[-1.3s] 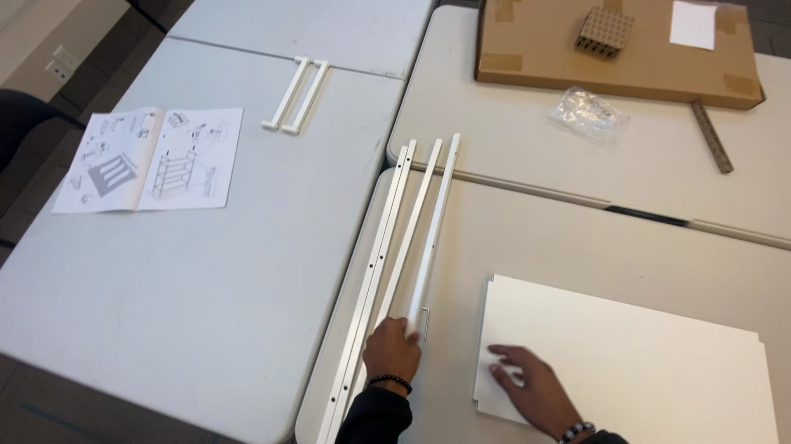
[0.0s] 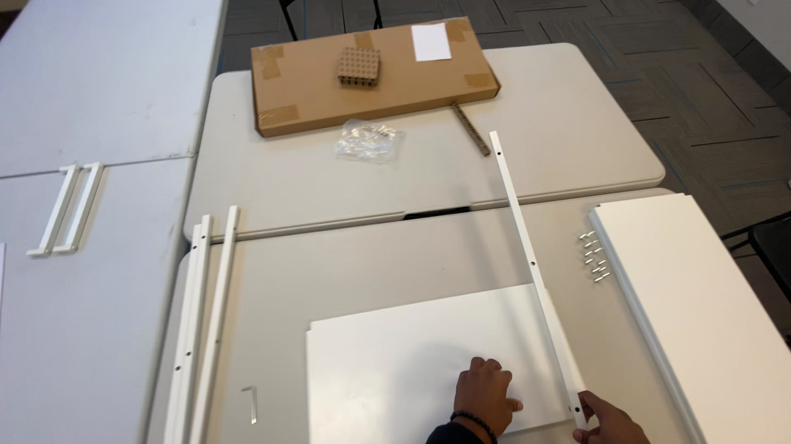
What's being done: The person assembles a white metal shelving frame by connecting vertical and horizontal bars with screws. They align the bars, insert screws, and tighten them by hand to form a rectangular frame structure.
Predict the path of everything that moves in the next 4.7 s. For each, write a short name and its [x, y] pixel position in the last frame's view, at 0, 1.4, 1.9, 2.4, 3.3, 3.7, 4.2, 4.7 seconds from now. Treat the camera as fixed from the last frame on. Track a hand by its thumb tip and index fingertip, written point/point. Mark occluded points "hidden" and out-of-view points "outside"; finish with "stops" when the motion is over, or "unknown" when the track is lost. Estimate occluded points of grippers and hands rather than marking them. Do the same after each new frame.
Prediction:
white metal bar with holes: [534, 269] [581, 258] [577, 263] [577, 263] [577, 263] [577, 263] [551, 263] [538, 263]
white metal shelf panel: [433, 376] [459, 358] [450, 347] [453, 357] [446, 339] [438, 335] [529, 420] [514, 426]
left hand: [518, 403]/[502, 389] [524, 353]/[512, 310] [494, 329]/[482, 290] [499, 327]/[485, 288] [529, 341]/[542, 306] [502, 310]/[518, 320] [555, 398]/[581, 392] [539, 421]/[562, 405]
right hand: [580, 434]/[586, 420] [586, 412]/[587, 384] unknown

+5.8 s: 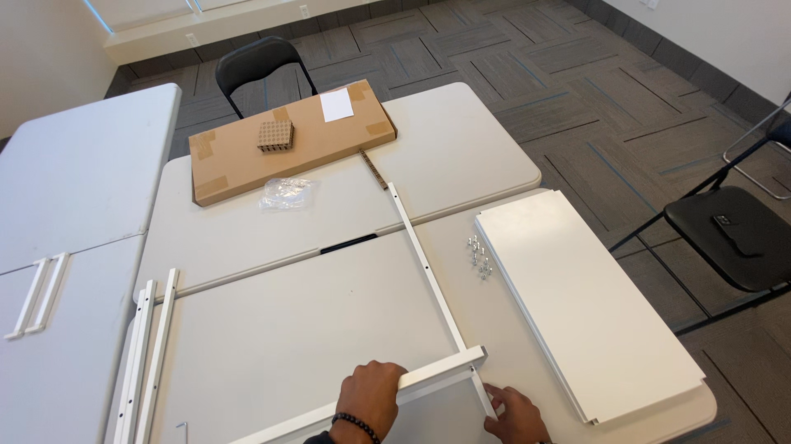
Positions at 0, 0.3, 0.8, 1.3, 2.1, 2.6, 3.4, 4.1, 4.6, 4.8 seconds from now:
white metal bar with holes: [430, 276] [431, 275] [431, 276] [431, 277] [432, 281] [423, 282] [425, 293] stops
white metal shelf panel: [340, 422] [343, 424] [340, 423] [331, 421] [337, 426] [319, 431] [301, 428] stops
small silver screw: hidden hidden hidden hidden hidden hidden [485, 282] [475, 340] [467, 387] [462, 385]
left hand: [371, 400]/[393, 402] [374, 404]/[396, 406] [375, 406]/[403, 401] [363, 405]/[390, 405] [386, 407]/[411, 400] [392, 406]/[416, 400] [389, 413]/[414, 404] [389, 409]/[421, 395] stops
right hand: [489, 421]/[482, 387] [495, 420]/[486, 385] [488, 427]/[484, 390] [497, 428]/[488, 391] [487, 437]/[483, 398] outside/[469, 388] [486, 287]/[486, 281] [487, 339]/[492, 344] [476, 387]/[471, 388] [472, 382]/[465, 384]

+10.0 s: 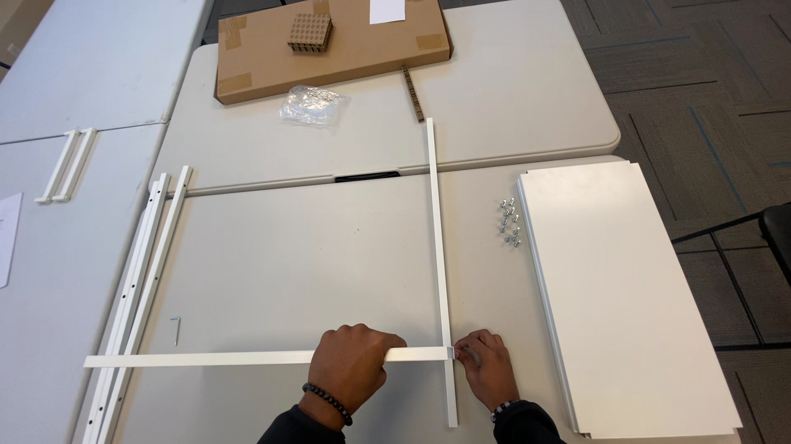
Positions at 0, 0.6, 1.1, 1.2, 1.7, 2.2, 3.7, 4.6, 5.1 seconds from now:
left hand: [362, 361]/[394, 360] [363, 358]/[399, 352] [364, 358]/[400, 351] [363, 357]/[400, 351] [363, 358]/[399, 351] [362, 357]/[398, 351] [382, 358]/[415, 345] stops

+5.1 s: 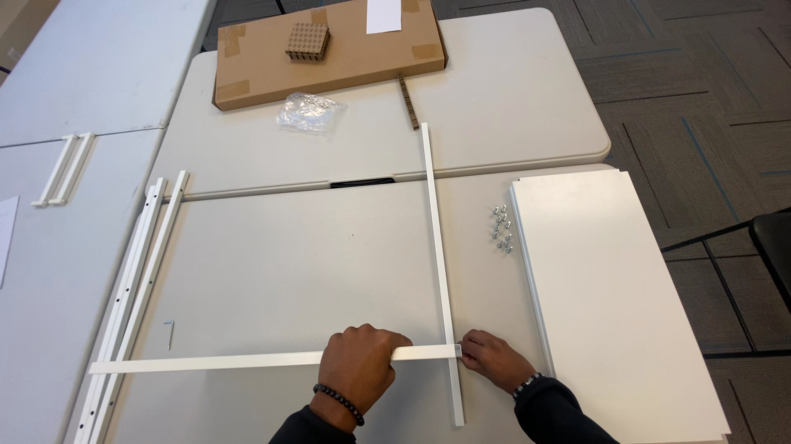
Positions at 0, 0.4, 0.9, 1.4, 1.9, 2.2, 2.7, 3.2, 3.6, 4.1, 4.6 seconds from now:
right hand: [462, 357]/[462, 351] [463, 355]/[459, 350] [465, 355]/[461, 351] [471, 353]/[463, 350] [473, 355]/[461, 346] [476, 349]/[464, 347] [474, 343]/[467, 347] [474, 355]/[465, 348] [478, 354]/[464, 344] [476, 350]/[469, 348] [474, 348]/[466, 345]

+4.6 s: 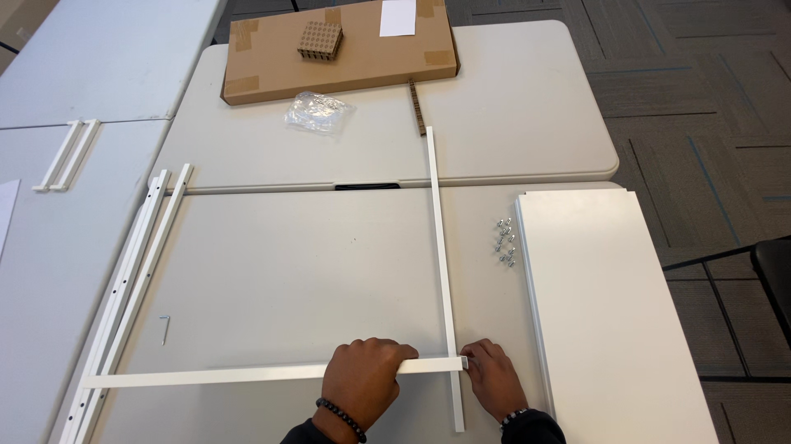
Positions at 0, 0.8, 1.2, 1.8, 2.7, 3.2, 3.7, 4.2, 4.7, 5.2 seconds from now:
white metal bar with holes: [441, 255] [441, 255] [437, 252] [431, 227] stops
white metal shelf panel: [278, 376] [308, 360] [308, 347] [309, 340] [348, 338] [348, 338] [348, 338] [348, 338] [353, 354] [359, 358]
white metal bar with holes: [146, 280] [146, 280] [146, 280] [146, 280] [146, 280] [157, 273] [176, 275] [226, 252] [228, 255] [233, 268]
left hand: [375, 375]/[411, 365] [373, 360]/[375, 362] [357, 337]/[373, 324] [383, 330]/[383, 307] [95, 366]/[115, 366] [107, 405]/[102, 397] [131, 403]/[136, 380] [183, 370]/[181, 361] [180, 394]/[189, 371] [191, 410]/[198, 369]
right hand: [471, 362]/[463, 358] [407, 361]/[404, 354] [402, 334]/[405, 332] [391, 329]/[394, 311] [95, 400]/[97, 390] [127, 414]/[131, 412] [141, 417]/[144, 415] [149, 355]/[143, 315] [239, 353]/[230, 339] [253, 366]/[231, 349]

